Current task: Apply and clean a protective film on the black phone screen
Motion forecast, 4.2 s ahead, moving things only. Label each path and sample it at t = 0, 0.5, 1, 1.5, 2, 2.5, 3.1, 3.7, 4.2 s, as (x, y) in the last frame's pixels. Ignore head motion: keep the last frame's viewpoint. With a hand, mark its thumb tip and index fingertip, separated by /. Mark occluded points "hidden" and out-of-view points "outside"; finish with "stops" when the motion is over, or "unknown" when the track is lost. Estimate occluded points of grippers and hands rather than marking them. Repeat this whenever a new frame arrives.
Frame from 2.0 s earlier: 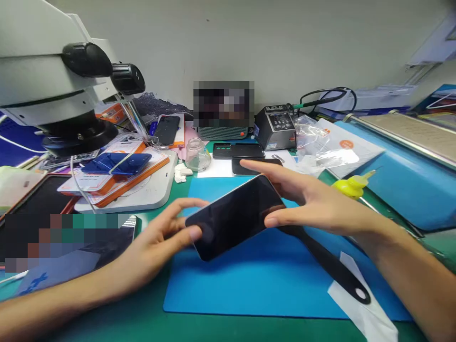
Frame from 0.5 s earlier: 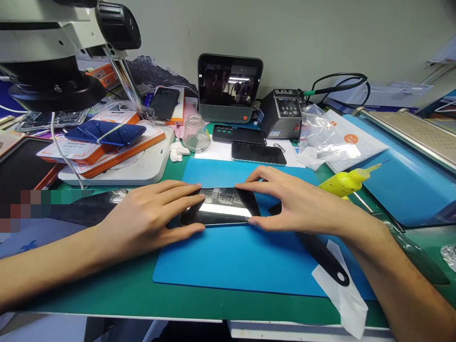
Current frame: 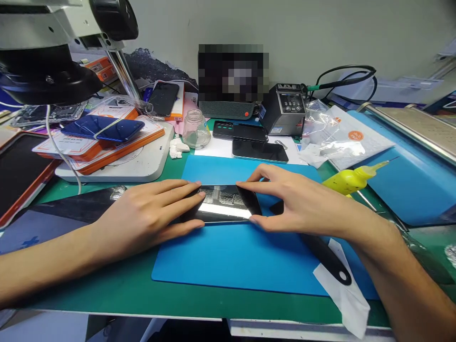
left hand: (197, 222)/(203, 197) (198, 223)/(202, 196) (198, 222)/(202, 196) (198, 222)/(202, 196) (199, 223)/(202, 196) (200, 226)/(204, 192) (199, 224)/(202, 168) stops

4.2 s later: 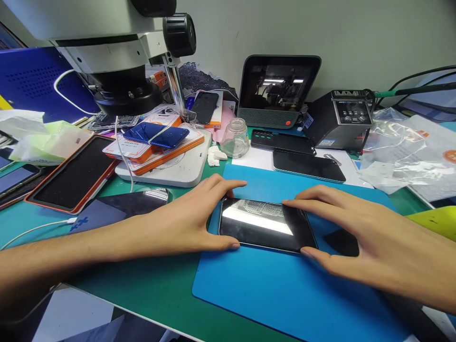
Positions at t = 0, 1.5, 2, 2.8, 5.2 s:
black smartphone with silver edge: (266, 225) (264, 226) (264, 226) (264, 227) (272, 232)
left hand: (236, 242)/(247, 185) (236, 240)/(248, 187) (240, 240)/(248, 190) (242, 238)/(245, 192) (251, 236)/(251, 204)

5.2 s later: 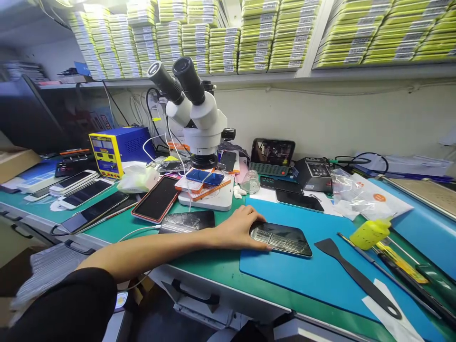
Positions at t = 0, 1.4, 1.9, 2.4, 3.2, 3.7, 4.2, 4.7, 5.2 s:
left hand: (269, 240)/(266, 223) (272, 257)/(271, 222) (272, 257)/(272, 222) (273, 256)/(271, 227) (270, 248)/(267, 210) (277, 240)/(267, 230) (273, 230)/(266, 219) (276, 229)/(268, 222) (272, 231)/(264, 222)

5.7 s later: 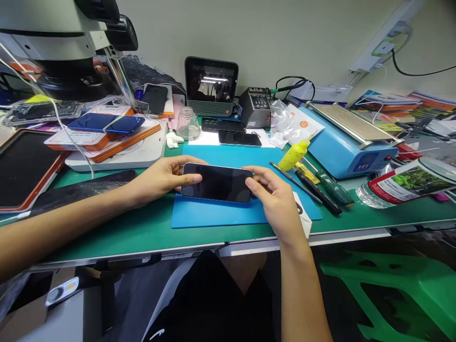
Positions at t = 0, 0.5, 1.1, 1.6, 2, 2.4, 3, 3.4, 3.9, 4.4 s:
black smartphone with silver edge: (217, 183) (216, 184) (217, 182) (219, 177) stops
left hand: (209, 176)/(208, 167) (210, 178)/(210, 168) (210, 179)/(209, 170) (212, 185)/(211, 172) (211, 184)/(210, 175) (210, 183)/(212, 176) (203, 173)/(208, 178) (198, 173)/(204, 178) (209, 180)/(211, 177) (212, 185)/(214, 179)
right hand: (246, 178)/(241, 169) (240, 178)/(240, 171) (248, 173)/(242, 168) (242, 175)/(240, 172) (243, 176)/(238, 173) (244, 177)/(239, 176) (244, 175)/(239, 172) (244, 176)/(240, 171) (243, 176)/(240, 174) (245, 176)/(257, 173)

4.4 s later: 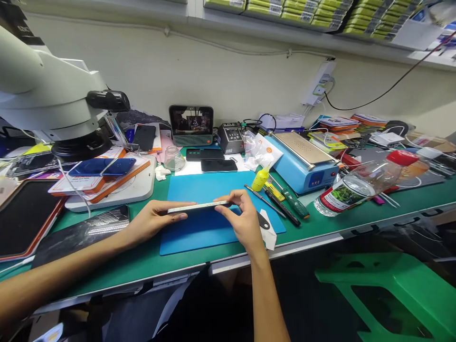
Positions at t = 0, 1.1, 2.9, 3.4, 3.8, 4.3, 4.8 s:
right hand: (216, 204)/(226, 201) (216, 203)/(224, 204) (177, 237)/(185, 204) (225, 221)/(223, 202) (282, 200)/(282, 198) (276, 197)/(277, 201) (280, 198)/(281, 197)

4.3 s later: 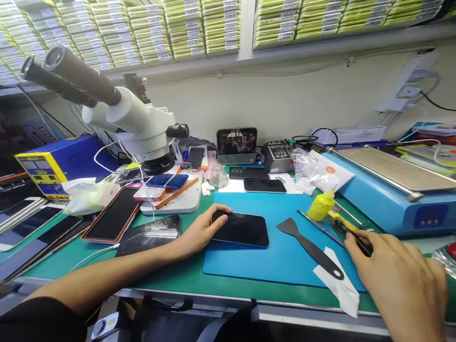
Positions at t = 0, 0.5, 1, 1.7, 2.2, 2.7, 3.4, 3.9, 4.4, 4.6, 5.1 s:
black smartphone with silver edge: (239, 229) (240, 232) (240, 235) (244, 237) (244, 237) (243, 235) (242, 235) (238, 237) stops
thick black pen-like tool: (363, 244) (368, 249) (372, 245) (361, 246) (359, 249) (360, 254) stops
thin dark blue brush: (328, 234) (328, 234) (328, 234) (328, 234) (328, 234) (328, 234) (328, 234) (319, 231) (293, 222) (314, 211) (292, 211)
left hand: (229, 219)/(229, 211) (235, 247)/(232, 219) (230, 241)/(236, 225) (222, 246)/(238, 234) (221, 245)/(241, 237) (229, 245)/(237, 234) (230, 254)/(235, 230) (229, 247)/(234, 228) (229, 246)/(237, 235) (229, 246)/(238, 233) (227, 245)/(234, 229)
right hand: (349, 236)/(350, 241) (356, 237)/(356, 236) (363, 239)/(359, 224) (351, 238)/(343, 225) (347, 239)/(338, 226) (316, 238)/(301, 226) (288, 244)/(269, 234) (328, 233)/(324, 241) (304, 226)/(282, 218) (319, 225)/(290, 205) (279, 209)/(279, 218)

